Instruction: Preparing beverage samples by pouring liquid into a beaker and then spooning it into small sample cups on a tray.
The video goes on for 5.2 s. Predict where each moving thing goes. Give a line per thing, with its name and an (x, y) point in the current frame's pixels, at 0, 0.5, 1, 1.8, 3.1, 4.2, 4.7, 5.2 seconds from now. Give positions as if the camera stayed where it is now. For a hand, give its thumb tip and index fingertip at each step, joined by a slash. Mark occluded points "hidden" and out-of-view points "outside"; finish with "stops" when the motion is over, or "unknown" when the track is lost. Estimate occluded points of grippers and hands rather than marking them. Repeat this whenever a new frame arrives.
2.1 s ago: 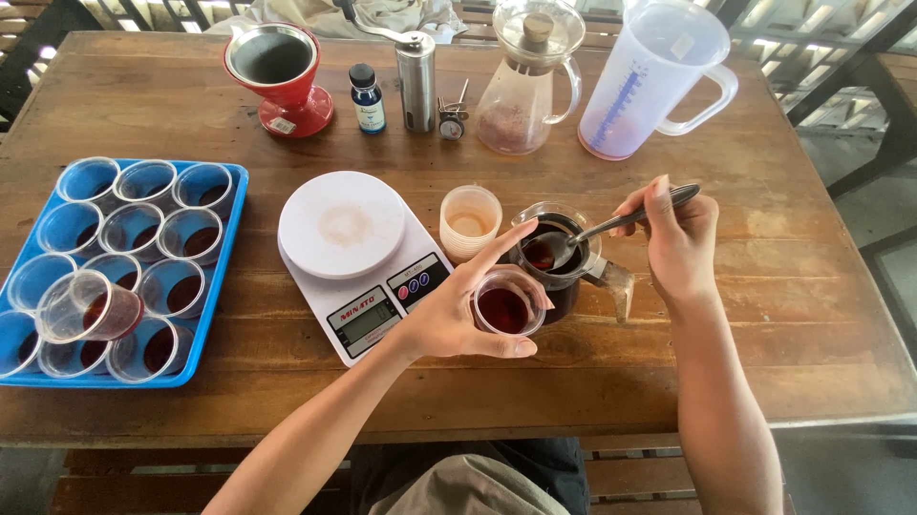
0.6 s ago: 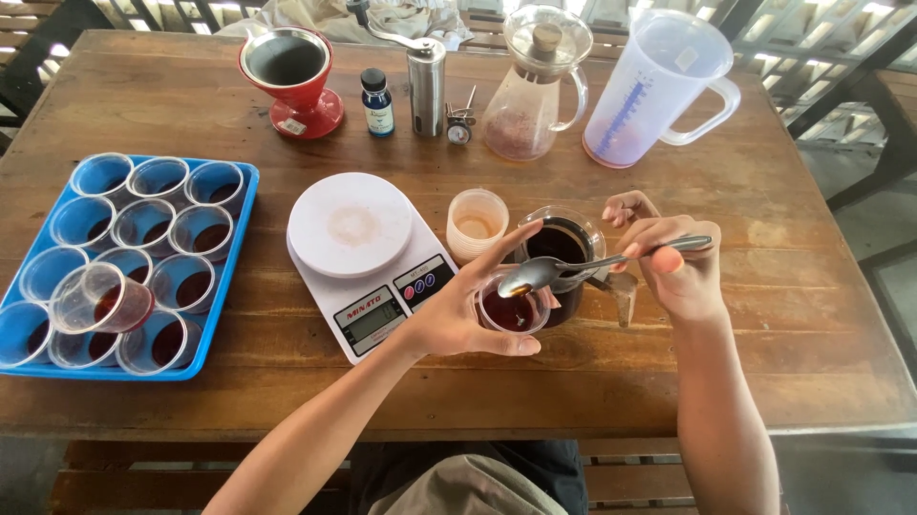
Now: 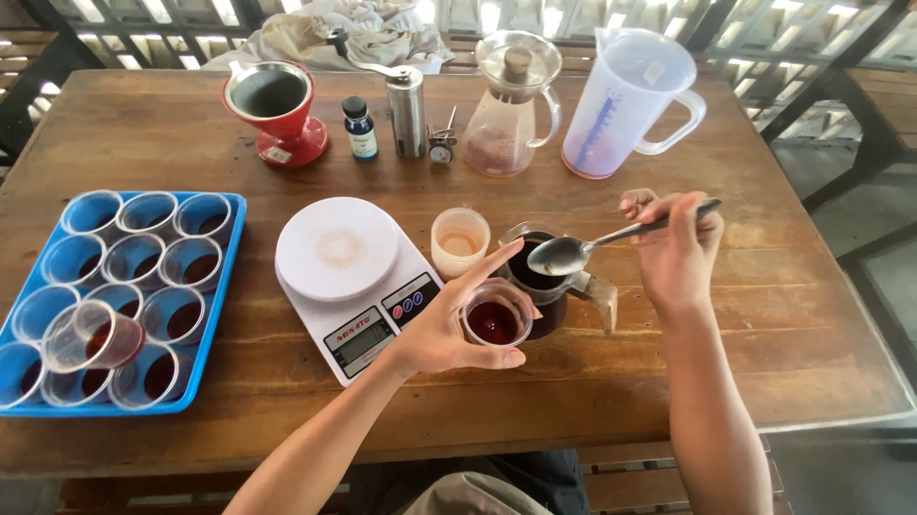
metal spoon: (625, 233) (594, 241) (596, 234) (608, 251) (596, 241) (597, 231) stops
right hand: (697, 197)/(656, 223) (642, 204)/(611, 238) (640, 193)/(607, 226) (683, 229)/(631, 241) (629, 198)/(607, 234) (629, 192)/(610, 223) (642, 190)/(616, 218) (647, 187)/(621, 214)

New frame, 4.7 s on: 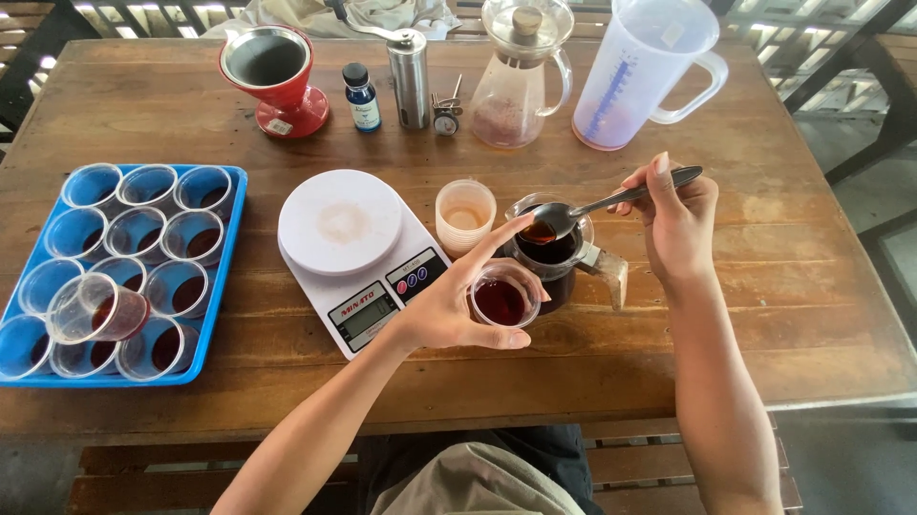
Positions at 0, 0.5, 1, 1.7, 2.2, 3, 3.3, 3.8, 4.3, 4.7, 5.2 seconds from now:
metal spoon: (612, 200) (613, 201) (634, 207) (629, 224) (592, 247) (615, 209) (605, 213) (605, 208) (605, 208) (611, 203) (614, 202)
left hand: (525, 350)/(536, 218) (526, 352)/(537, 217) (526, 346)/(533, 218) (530, 349)/(533, 212) (533, 349)/(528, 208) (533, 333)/(535, 217) (533, 342)/(537, 219) stops
right hand: (659, 159)/(631, 189) (665, 156)/(636, 184) (705, 157)/(665, 193) (716, 197)/(662, 219) (648, 248)/(620, 249) (666, 159)/(636, 199) (649, 167)/(620, 204) (649, 165)/(616, 198) (642, 162)/(612, 193) (665, 162)/(630, 192) (666, 163)/(634, 189)

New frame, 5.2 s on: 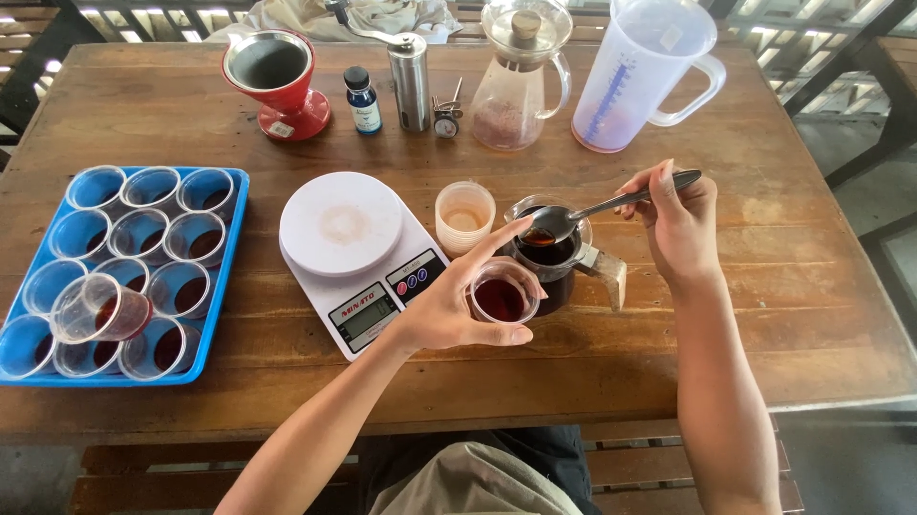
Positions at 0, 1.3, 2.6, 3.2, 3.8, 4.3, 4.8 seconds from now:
metal spoon: (612, 203) (596, 248) (587, 232) (576, 239) (582, 240) stops
small clear plastic sample cup: (502, 293) (496, 293) (337, 222) (325, 210) stops
left hand: (527, 346)/(535, 221) (521, 335)/(522, 211) (382, 247)/(339, 138) (369, 235)/(315, 137) (292, 197)/(238, 115) (256, 179)/(248, 121) (336, 208)/(282, 132)
right hand: (663, 165)/(631, 191) (646, 244)/(618, 247) (584, 208)/(579, 215) (575, 223)/(576, 227) (585, 222)/(583, 227) (587, 222)/(585, 226) (630, 209)/(620, 188)

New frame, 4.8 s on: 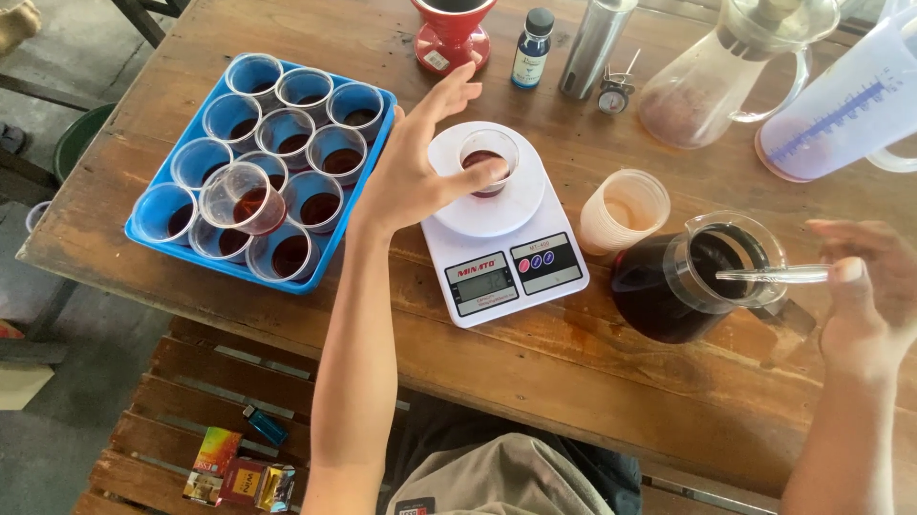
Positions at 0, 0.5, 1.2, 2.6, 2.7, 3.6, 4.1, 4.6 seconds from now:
metal spoon: (755, 275) (760, 273) (802, 247) (774, 283) (767, 295) (808, 274) (839, 260) (825, 274)
small clear plastic sample cup: (486, 162) (485, 161) (574, 184) (661, 293) (667, 296) (664, 290) (648, 262) (600, 208)
left hand: (502, 166)/(472, 65) (507, 200)/(483, 84) (581, 220)/(575, 88) (662, 344)/(690, 200) (666, 350)/(698, 203) (662, 345)/(688, 201) (654, 312)/(662, 162) (608, 250)/(590, 101)
right hand: (842, 263)/(821, 231) (766, 263)/(741, 209) (862, 240)/(807, 235) (863, 301)/(806, 289) (854, 314)/(792, 299) (914, 282)/(856, 275) outside/(876, 253) (906, 275)/(860, 267)

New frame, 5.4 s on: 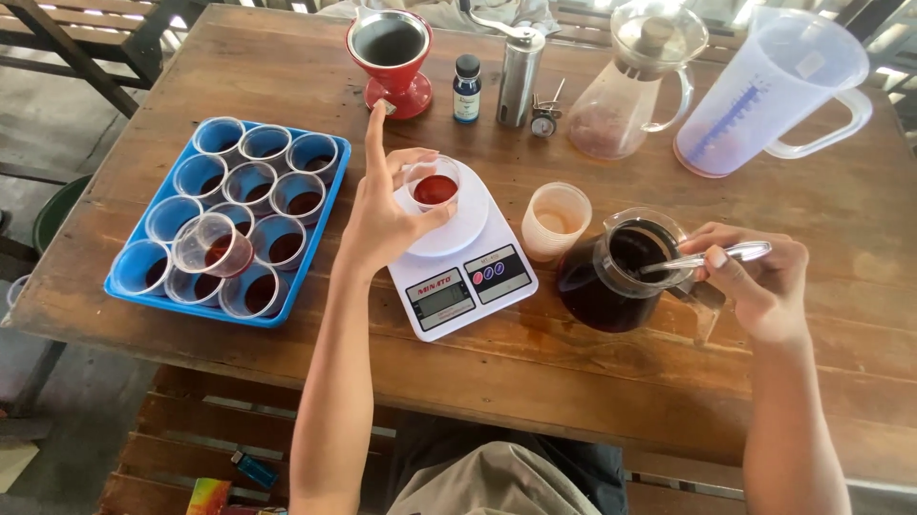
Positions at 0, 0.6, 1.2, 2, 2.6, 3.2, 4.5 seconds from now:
metal spoon: (688, 262) (685, 260) (686, 261) (687, 262) (717, 247) (750, 235) (676, 292)
small clear plastic sample cup: (433, 183) (423, 186) (423, 190) (426, 189) (491, 217) (543, 261) (583, 304)
left hand: (457, 205)/(384, 103) (445, 207)/(383, 110) (401, 160)/(339, 98) (462, 221)/(394, 114) (510, 246)/(478, 132) (555, 289)/(558, 186) (601, 351)/(604, 230)
right hand: (707, 252)/(689, 254) (702, 251)/(685, 253) (700, 256)/(683, 258) (702, 256)/(686, 253) (774, 236)/(736, 240) (841, 225)/(784, 227) (744, 298)/(707, 295)

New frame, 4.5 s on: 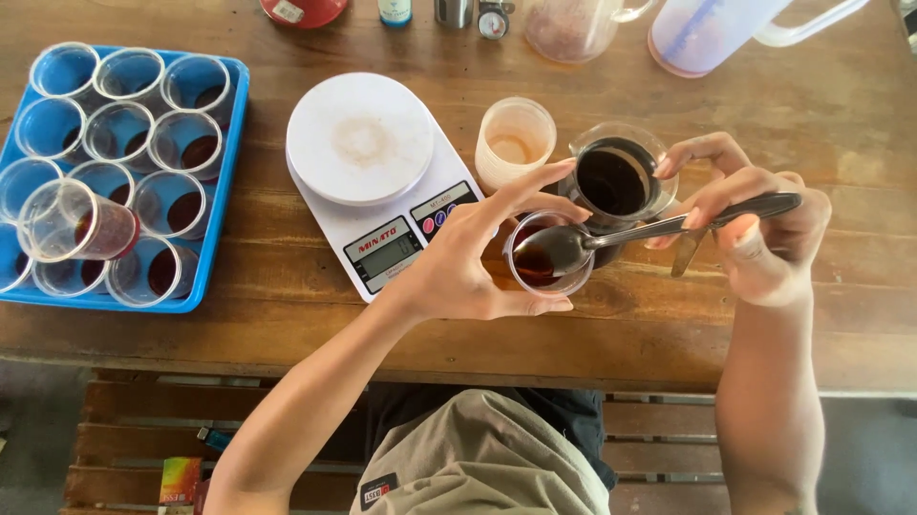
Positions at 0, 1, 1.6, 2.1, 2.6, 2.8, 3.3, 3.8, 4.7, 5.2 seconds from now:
metal spoon: (656, 229) (723, 150) (692, 160) (674, 165) (677, 166) (678, 166) (703, 160) (728, 161) (741, 153) (670, 232)
small clear plastic sample cup: (547, 255) (395, 138) (346, 121) (340, 125) (347, 127) (347, 127) (347, 127) (347, 127) (404, 151) (518, 256)
left hand: (571, 309)/(569, 162) (429, 174)/(363, 29) (385, 152)/(259, 5) (373, 143)/(264, 20) (302, 107)/(257, 12) (296, 105)/(263, 14) (328, 107)/(284, 21) (326, 103)/(307, 27) (436, 191)/(377, 41) (538, 311)/(556, 151)
right hand: (739, 233)/(691, 229) (806, 143)/(769, 143) (752, 146)/(710, 147) (715, 148)/(685, 157) (714, 151)/(687, 162) (714, 152)/(687, 159) (771, 136)/(728, 149) (829, 147)/(771, 153) (882, 140)/(802, 155) (771, 237)/(714, 233)

